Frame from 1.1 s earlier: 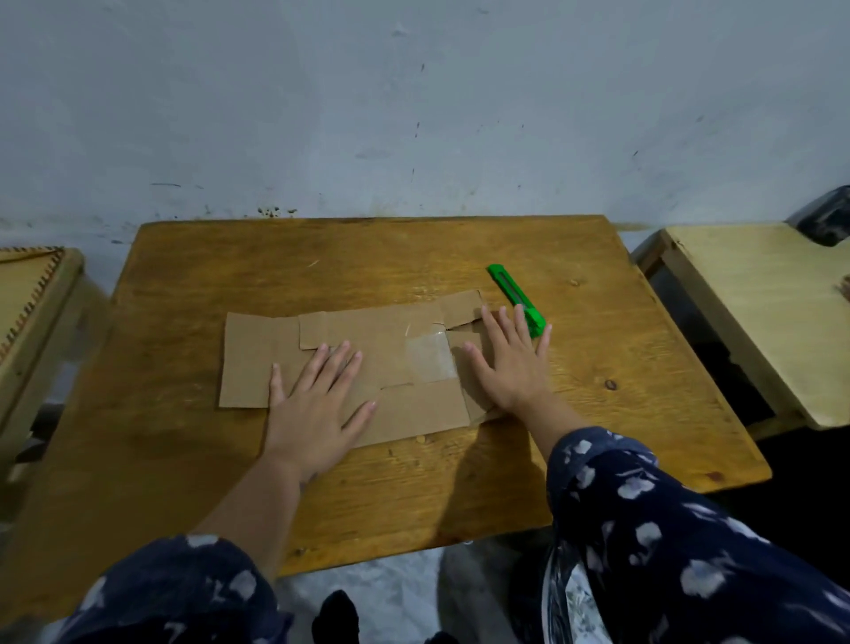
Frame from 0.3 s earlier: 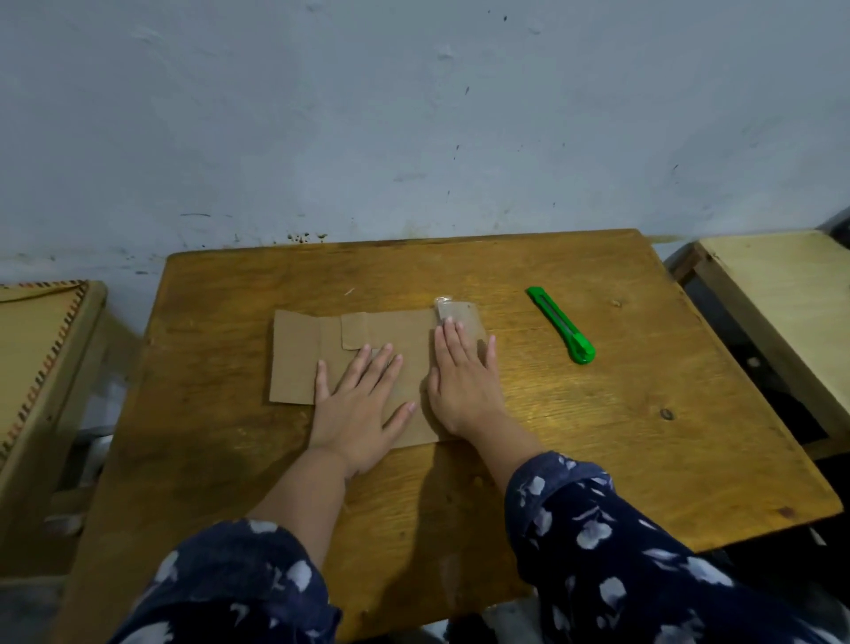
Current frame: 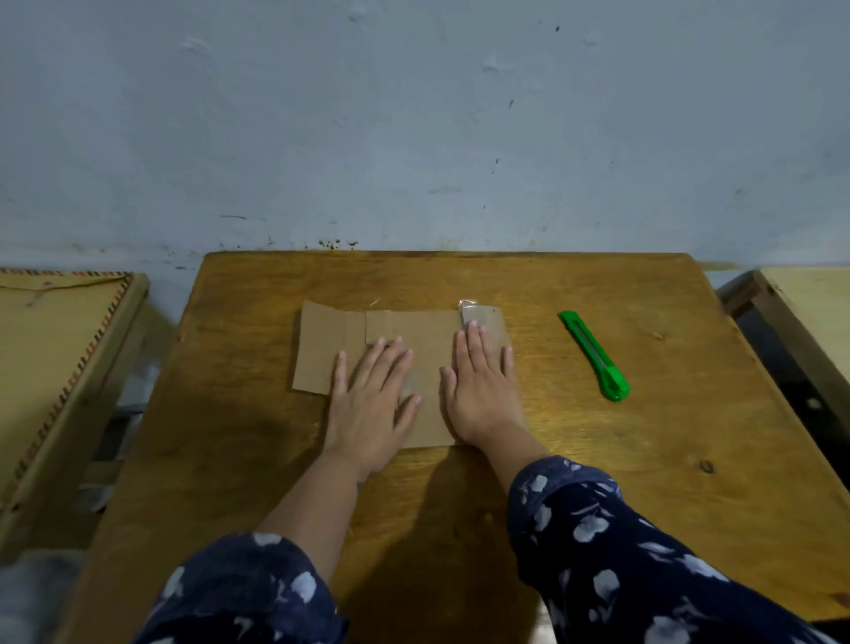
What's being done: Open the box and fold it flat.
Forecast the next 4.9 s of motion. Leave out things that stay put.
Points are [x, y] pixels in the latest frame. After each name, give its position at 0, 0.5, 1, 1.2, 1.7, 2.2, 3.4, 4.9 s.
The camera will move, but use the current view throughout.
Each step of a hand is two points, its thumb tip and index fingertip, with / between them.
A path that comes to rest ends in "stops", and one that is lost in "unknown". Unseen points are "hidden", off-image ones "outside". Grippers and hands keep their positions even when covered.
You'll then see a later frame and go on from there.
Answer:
flattened brown cardboard box: [422, 376] [423, 374] [440, 374] [442, 374] [467, 372] [474, 367] [474, 368] [499, 488]
left hand: [420, 393]/[411, 346] [329, 380]/[301, 334] [344, 384]/[324, 341] [348, 380]/[327, 338] [437, 355]/[424, 315] [482, 367]/[484, 337] [462, 357]/[445, 320] [479, 485]/[453, 434]
right hand: [448, 363]/[465, 327] [451, 359]/[463, 322] [473, 357]/[481, 317] [482, 360]/[485, 312] [494, 343]/[495, 303] [506, 337]/[506, 300] [493, 341]/[490, 304] [536, 469]/[546, 411]

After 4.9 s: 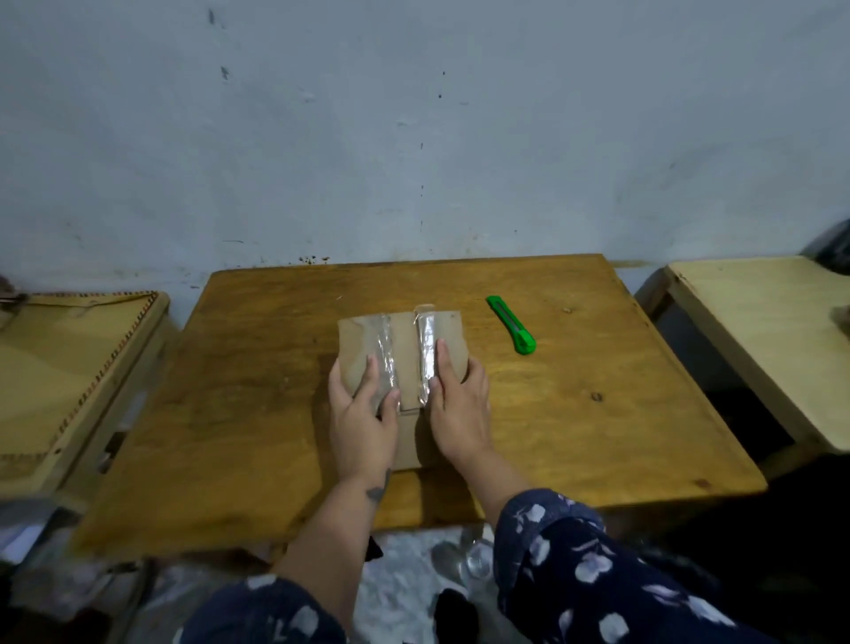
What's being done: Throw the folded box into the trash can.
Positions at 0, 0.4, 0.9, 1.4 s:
flattened brown cardboard box: [406, 388] [544, 522] outside outside
left hand: [393, 389]/[374, 353] [532, 516]/[506, 458] outside/[698, 633] outside
right hand: [434, 375]/[440, 334] [590, 512]/[604, 457] outside outside

